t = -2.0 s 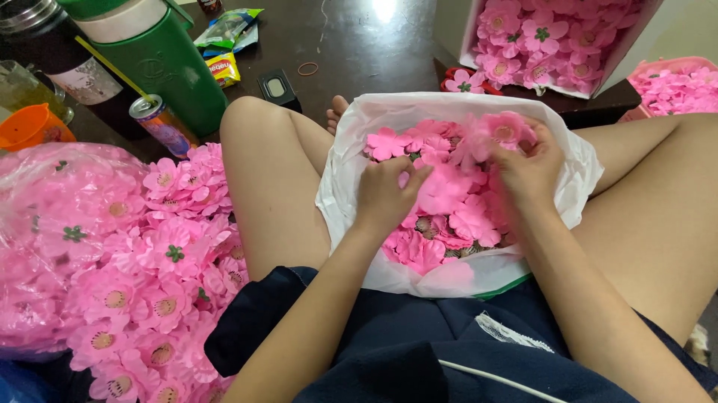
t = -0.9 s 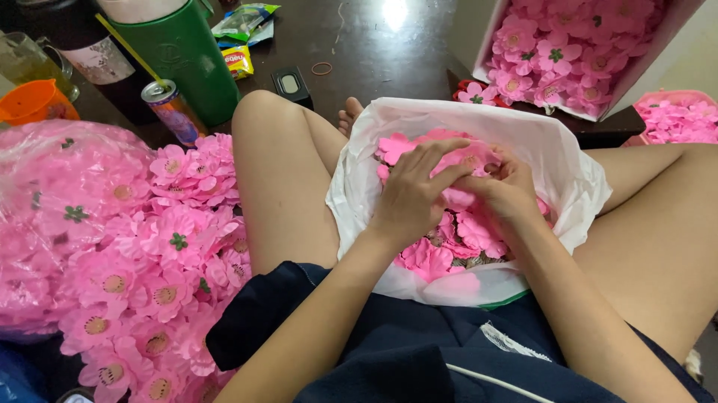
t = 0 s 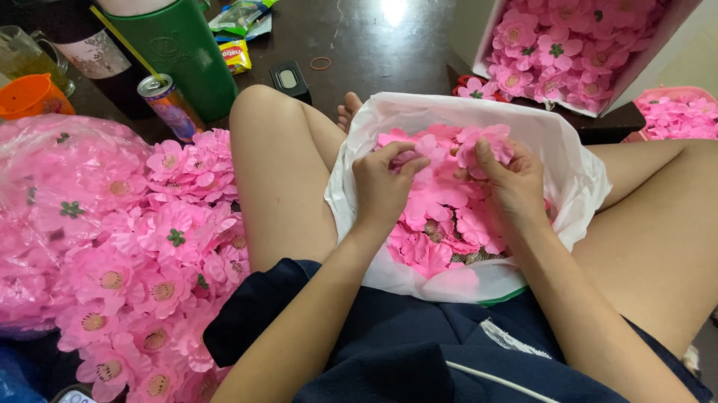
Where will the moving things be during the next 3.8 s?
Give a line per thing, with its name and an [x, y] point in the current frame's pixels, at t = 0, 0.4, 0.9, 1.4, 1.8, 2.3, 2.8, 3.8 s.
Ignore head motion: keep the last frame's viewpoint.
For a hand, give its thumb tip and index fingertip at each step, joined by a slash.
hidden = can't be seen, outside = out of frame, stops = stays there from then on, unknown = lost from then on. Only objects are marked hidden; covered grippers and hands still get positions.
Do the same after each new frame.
pink fabric flower: [484, 149] [478, 145] [447, 157] [432, 164] [431, 165] [442, 159] [452, 162] [481, 154]
left hand: [427, 159]/[417, 151] [429, 159]/[418, 154] [417, 160]/[412, 163] [410, 139]/[415, 167] [409, 138]/[416, 157] [421, 139]/[428, 162] [423, 145]/[425, 157] [449, 160]/[439, 152]
right hand: [484, 141]/[488, 144] [471, 146]/[479, 140] [433, 171]/[454, 158] [418, 186]/[433, 170] [422, 185]/[433, 170] [433, 173]/[464, 150] [438, 167]/[453, 170] [457, 154]/[491, 144]

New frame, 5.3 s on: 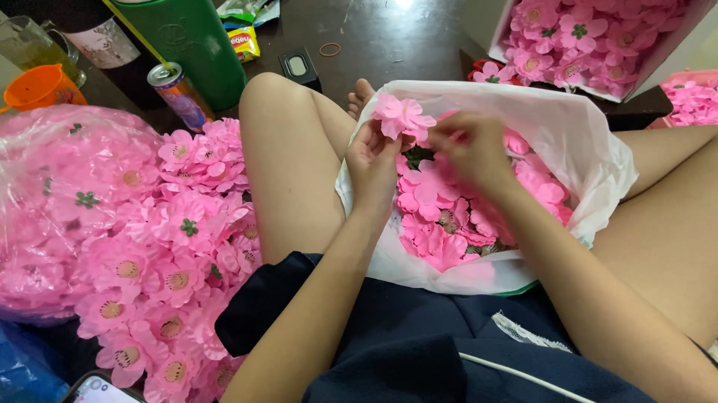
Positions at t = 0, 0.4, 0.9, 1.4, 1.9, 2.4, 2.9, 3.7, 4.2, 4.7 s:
pink fabric flower: [403, 118] [435, 134] [435, 133] [442, 137] [445, 141] [439, 142] [442, 151] [461, 146] [457, 139] [458, 152]
green plastic calyx: hidden [448, 123] [447, 135] [454, 133] [455, 136] hidden hidden hidden hidden hidden
left hand: [401, 130]/[396, 116] [426, 149]/[427, 127] [431, 151]/[430, 127] [433, 152]/[434, 128] [434, 145]/[432, 134] [430, 152]/[430, 141] [428, 146]/[434, 153] [461, 160]/[443, 179] [435, 138]/[463, 164] [454, 164]/[457, 172]
right hand: [423, 140]/[429, 134] [453, 111]/[456, 101] [448, 118]/[452, 117] [459, 111]/[454, 121] [457, 120]/[457, 128] [448, 141]/[452, 128] [445, 156]/[446, 135] [457, 132]/[459, 138] [463, 133]/[463, 136] [463, 150]/[465, 149]

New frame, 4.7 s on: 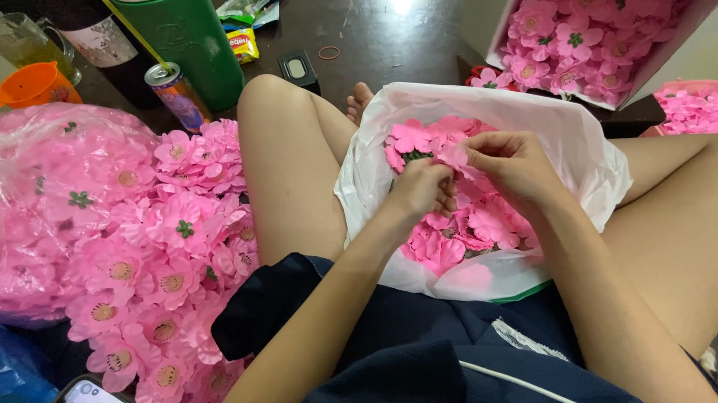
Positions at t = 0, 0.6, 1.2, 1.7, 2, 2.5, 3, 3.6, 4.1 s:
pink fabric flower: [455, 157] [457, 153] [456, 141] [455, 142] [461, 150] [462, 146] [458, 136] [456, 144] [455, 148]
left hand: [452, 169]/[455, 177] [455, 163]/[439, 177] [446, 149]/[448, 155] [456, 157]/[448, 170] [457, 168]/[446, 179] [456, 166]/[464, 181] [451, 141]/[460, 154] [454, 159]/[445, 174] [444, 174]/[441, 167]
right hand: [461, 155]/[463, 154] [461, 151]/[462, 152] [456, 129]/[458, 131] [469, 140]/[469, 149] [475, 156]/[469, 157] [460, 144]/[460, 143] [463, 137]/[463, 129] [451, 153]/[449, 145] [442, 147]/[445, 144]

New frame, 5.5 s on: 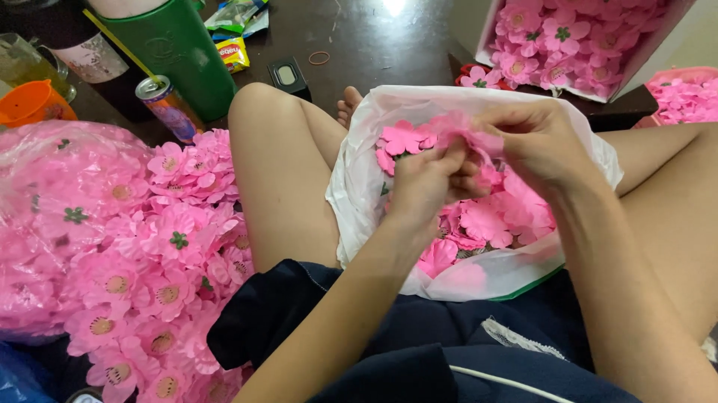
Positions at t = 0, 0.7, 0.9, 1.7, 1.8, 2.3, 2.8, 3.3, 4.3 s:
pink fabric flower: [467, 134] [473, 151] [455, 135] [465, 152] [462, 148] [470, 132] [460, 141] [451, 126] [475, 131]
left hand: [458, 141]/[466, 156] [456, 173]/[454, 177] [451, 144]/[452, 163] [464, 171]/[451, 180] [457, 165]/[452, 177] [472, 141]/[474, 153] [456, 149]/[452, 174] [442, 136]/[451, 152] [441, 126]/[439, 139]
right hand: [466, 134]/[468, 132] [462, 145]/[464, 150] [449, 131]/[454, 137] [459, 152]/[463, 157] [454, 149]/[455, 154] [472, 126]/[472, 130] [457, 147]/[458, 144] [478, 137]/[472, 136] [479, 132]/[485, 136]

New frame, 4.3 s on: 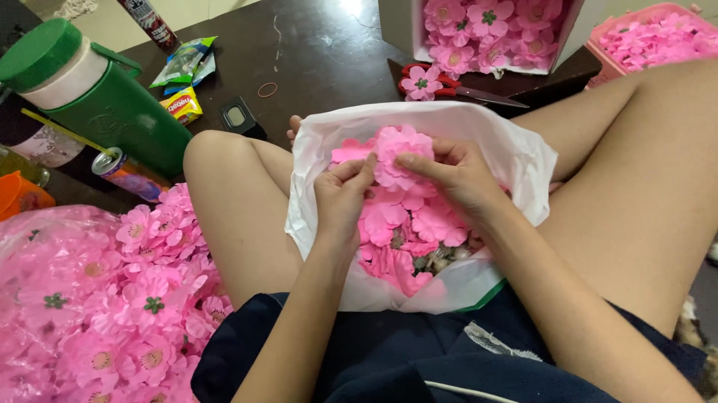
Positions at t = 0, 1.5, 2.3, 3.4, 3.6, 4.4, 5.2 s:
pink fabric flower: [402, 156] [385, 207] [403, 156] hidden hidden hidden hidden
left hand: [373, 156]/[376, 166] [375, 199]/[365, 192] [352, 186]/[350, 182] [354, 202]/[354, 190] [328, 211]/[317, 183] [369, 201]/[354, 185] [371, 201]/[359, 192]
right hand: [399, 160]/[407, 161] [387, 215]/[384, 205] [412, 152]/[412, 155] [362, 152]/[369, 150] [414, 157]/[417, 158] [416, 154]/[410, 152] [409, 151]/[415, 143]

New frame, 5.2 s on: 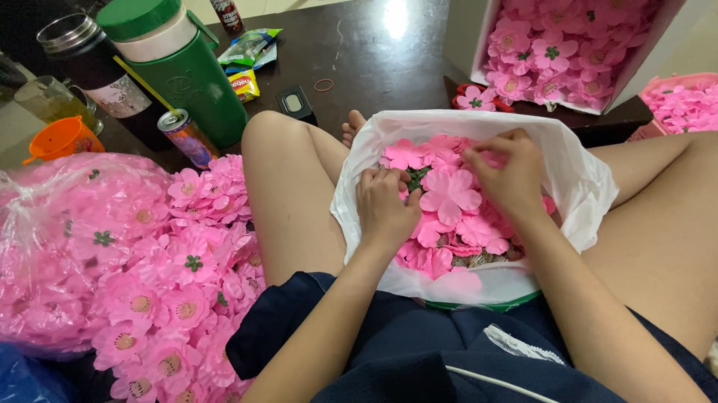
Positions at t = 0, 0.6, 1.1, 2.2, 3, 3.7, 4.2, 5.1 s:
left hand: [419, 194]/[409, 184] [426, 181]/[427, 177] [415, 189]/[419, 186] [418, 188]/[422, 186] stops
right hand: [466, 154]/[473, 148] [437, 166]/[436, 173] [417, 187]/[416, 171] [423, 183]/[417, 177] [424, 183]/[418, 178] [422, 183]/[420, 181] [422, 185]/[416, 179] [428, 188]/[424, 181]

